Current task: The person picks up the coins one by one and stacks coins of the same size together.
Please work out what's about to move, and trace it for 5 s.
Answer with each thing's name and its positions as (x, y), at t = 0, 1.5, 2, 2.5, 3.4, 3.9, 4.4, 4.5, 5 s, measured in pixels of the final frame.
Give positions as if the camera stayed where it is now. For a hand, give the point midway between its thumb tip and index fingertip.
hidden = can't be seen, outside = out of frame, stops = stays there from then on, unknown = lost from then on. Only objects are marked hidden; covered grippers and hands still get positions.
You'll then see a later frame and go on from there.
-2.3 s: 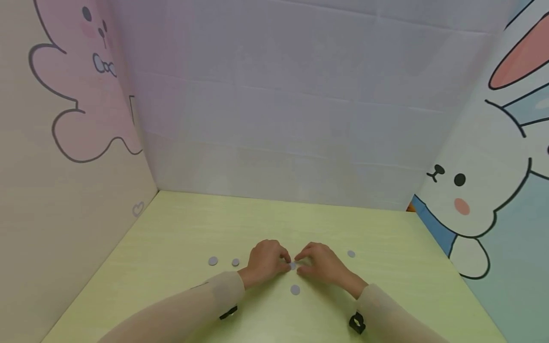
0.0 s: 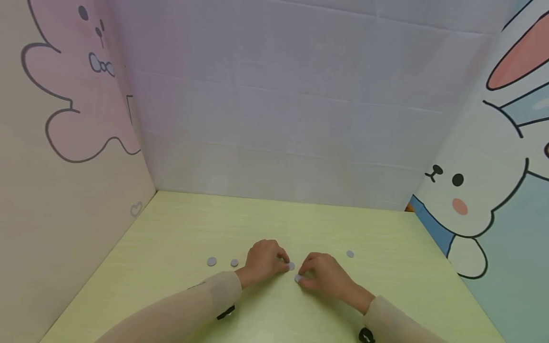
silver coin: (298, 278) (293, 265) stops
right hand: (297, 279) (295, 265) (294, 266) (292, 266) (292, 266) (292, 266) (302, 261) (308, 258) (324, 268)

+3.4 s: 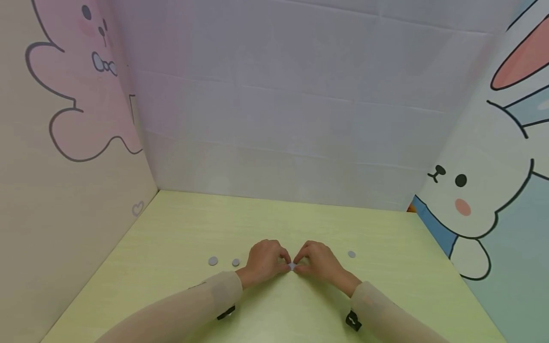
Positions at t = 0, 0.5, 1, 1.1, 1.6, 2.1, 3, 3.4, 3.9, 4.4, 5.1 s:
left hand: (289, 266) (290, 266) (290, 266) (290, 266) (290, 267) (290, 267) (290, 266) (289, 267) (295, 264) (316, 272) (319, 269)
right hand: (293, 266) (294, 266) (303, 261) (309, 258) (326, 268) stops

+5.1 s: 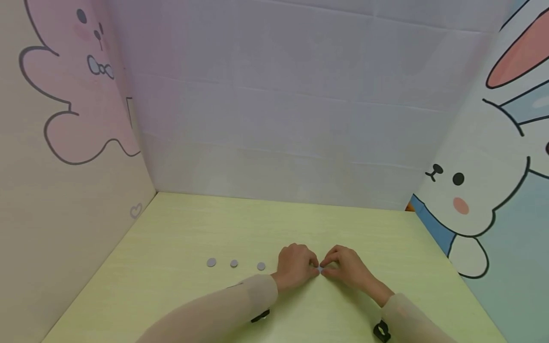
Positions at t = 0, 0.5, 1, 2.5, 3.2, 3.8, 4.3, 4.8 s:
small silver coin: (351, 253) (351, 253) (351, 253) (348, 256) (327, 272) (321, 275) stops
right hand: (320, 269) (329, 261) (351, 253) (347, 257) (327, 272) (322, 275) stops

